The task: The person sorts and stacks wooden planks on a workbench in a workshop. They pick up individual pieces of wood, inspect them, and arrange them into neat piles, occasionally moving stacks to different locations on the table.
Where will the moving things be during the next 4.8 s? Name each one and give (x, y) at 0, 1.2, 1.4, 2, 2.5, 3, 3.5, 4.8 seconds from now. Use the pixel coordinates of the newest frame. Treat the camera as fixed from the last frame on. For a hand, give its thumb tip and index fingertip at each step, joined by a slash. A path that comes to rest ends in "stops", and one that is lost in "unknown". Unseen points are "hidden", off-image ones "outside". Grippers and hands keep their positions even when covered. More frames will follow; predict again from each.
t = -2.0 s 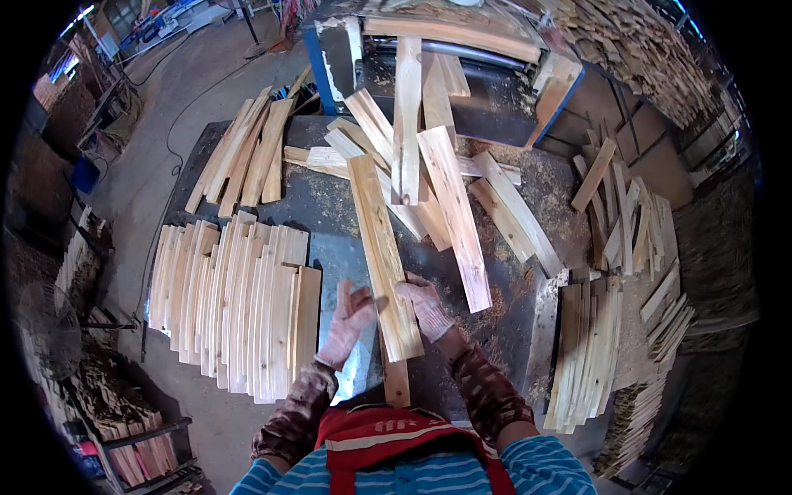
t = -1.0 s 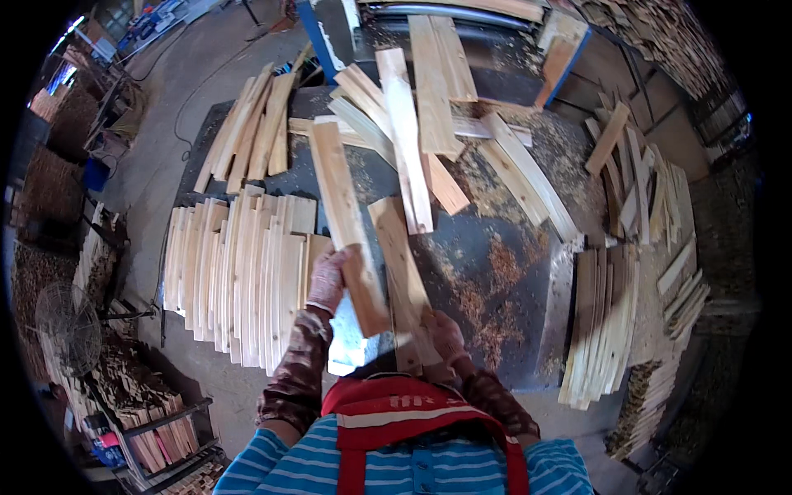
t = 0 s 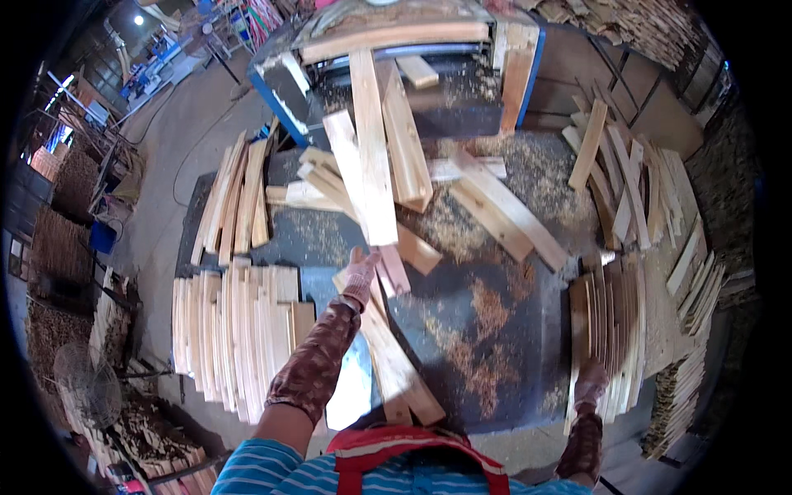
pale wooden plank: (363, 204) (382, 315) (384, 329) (380, 326) (380, 326) hidden hidden hidden
light tan plank: (372, 146) (393, 276) (398, 286) (317, 330) (308, 326) stops
tan knotty plank: (406, 139) (406, 270) (411, 278) (394, 283) (396, 274) (372, 317) (378, 314) (375, 307)
pale plank with dark streak: (417, 71) (417, 71) (417, 71) (417, 71) (417, 71) (382, 136) (395, 170) (270, 182)
light wooden plank: hidden (384, 79) (384, 79) (384, 79) (384, 79) (384, 79) (384, 79) (349, 263)
left hand: (378, 255)/(359, 247) (403, 340)/(391, 336) (388, 327)/(370, 319) (330, 354)/(320, 351) (347, 336)/(327, 316) (392, 359)/(387, 343) (391, 344)/(368, 323) (375, 314)/(372, 304)
right hand: (582, 365)/(591, 365) (411, 342)/(426, 321) (415, 356)/(432, 331) (416, 325)/(419, 315) (419, 325)/(416, 316) (426, 222)/(451, 203) (432, 233)/(435, 241) (408, 275)/(426, 243)

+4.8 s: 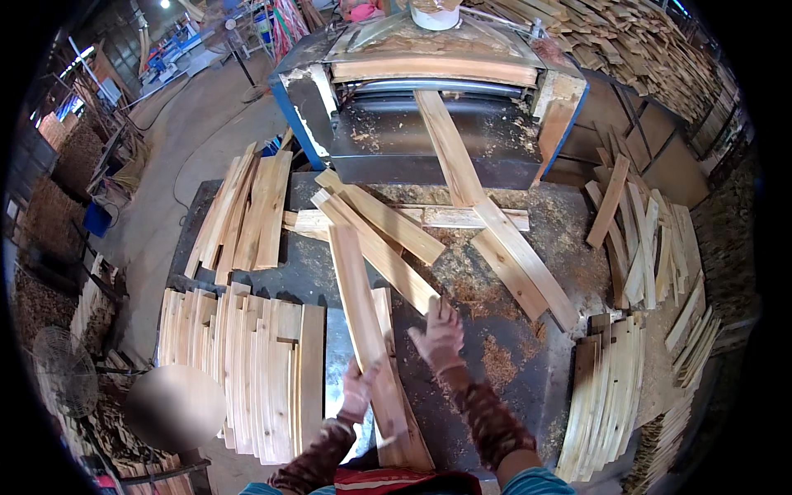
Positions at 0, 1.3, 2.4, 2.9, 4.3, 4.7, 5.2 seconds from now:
light wooden plank: (365, 328) (246, 232) (243, 221) (243, 221) (243, 221) (243, 221) hidden
tan wooden plank: (448, 146) (430, 171) (373, 308) (368, 334) (392, 375) stops
tan grained plank: hidden (446, 121) (440, 144) (439, 188) (437, 333) (501, 365) (568, 398)
pale knotty plank: hidden hidden (457, 122) (457, 122) (457, 122) (457, 122) (455, 142)
left hand: (377, 366)/(373, 354) (258, 304)/(241, 277) (360, 333)/(388, 328) (360, 347)/(369, 345) (433, 376)/(437, 359) (477, 439)/(484, 410) (447, 164)/(449, 179)
right hand: (413, 327)/(435, 296) (434, 265)/(461, 225) (445, 211)/(467, 179) (450, 276)/(471, 240) (442, 437)/(454, 410) (494, 387)/(524, 361) (579, 414)/(596, 405)

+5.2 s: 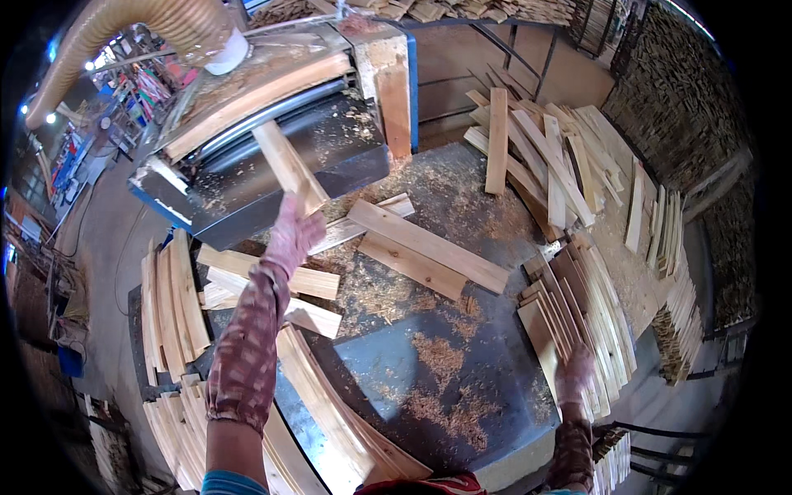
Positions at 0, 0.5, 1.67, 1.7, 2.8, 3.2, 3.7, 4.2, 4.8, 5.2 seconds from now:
pale knotty plank: (291, 167) (292, 188) (303, 416) (303, 418) (255, 421) (294, 436) (286, 435) stops
pair of wooden planks: (423, 252) (409, 244) (359, 447) (353, 451) (283, 478) (283, 478) hidden hidden hidden hidden
bundle of wooden planks: hidden hidden hidden hidden (297, 478) (297, 478) (311, 427) (358, 409) (381, 402) (381, 402)
long pale plank: hidden hidden (228, 254) (228, 254) (228, 254) (228, 254) (228, 254) (228, 254) (228, 254) (261, 248)
whitish wooden plank: hidden hidden hidden hidden (254, 186) (254, 186) (254, 186) (254, 186) (254, 186) (280, 180)
left hand: (287, 194)/(306, 202) (316, 221)/(326, 216) (341, 466)/(344, 448) (342, 467)/(345, 449) (322, 442)/(299, 420) (319, 467)/(291, 454) (345, 425)/(343, 413) (363, 408)/(366, 410) (342, 373)/(321, 349) (325, 308)/(329, 294)
right hand: (564, 359)/(578, 343) (463, 280)/(467, 261) (438, 440)/(416, 430) (432, 444)/(412, 434) (335, 489)/(328, 460) (371, 416)/(380, 390) (343, 433)/(354, 397) (381, 424)/(395, 387) (416, 373)/(427, 352) (325, 236)/(347, 194)

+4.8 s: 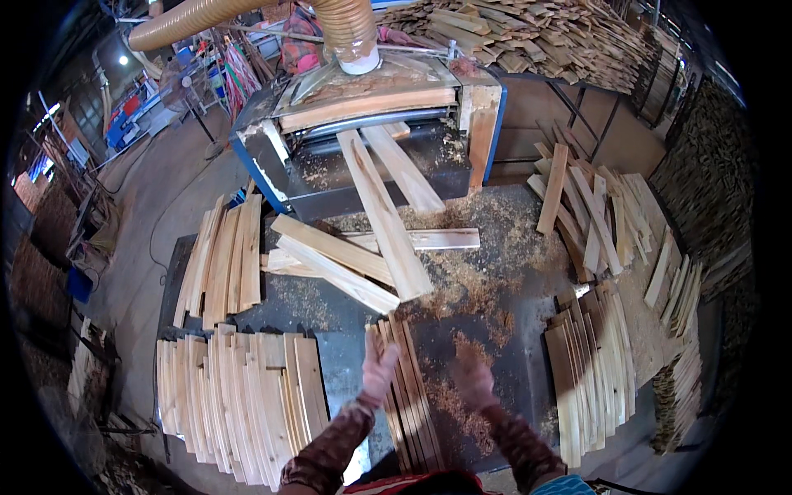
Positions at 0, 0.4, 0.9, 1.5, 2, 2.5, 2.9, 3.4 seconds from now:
long pale plank: (384, 213) (376, 218) (371, 368) stops
whitish wooden plank: (403, 170) (394, 174) (405, 247) (318, 342) (224, 262) stops
golden tan plank: (334, 249) (334, 249) (334, 249) (334, 249) (322, 244) (418, 291) (460, 306) (557, 367)
pale pinkish plank: (338, 272) (338, 272) (338, 272) (338, 272) (338, 272) (324, 266) (291, 226) (349, 381)
left hand: (394, 348)/(374, 328) (399, 286)/(399, 279) (399, 466)/(389, 443) (310, 342)/(319, 339) (285, 279)/(290, 277) (332, 279)/(331, 275) (309, 255)/(305, 247) (353, 388)/(345, 380)
right hand: (452, 364)/(463, 350) (409, 231)/(432, 203) (419, 338)/(448, 301) (389, 399)/(387, 367) (381, 275)/(385, 247) (485, 344)/(486, 338) (480, 374)/(501, 353) (570, 407)/(579, 403)

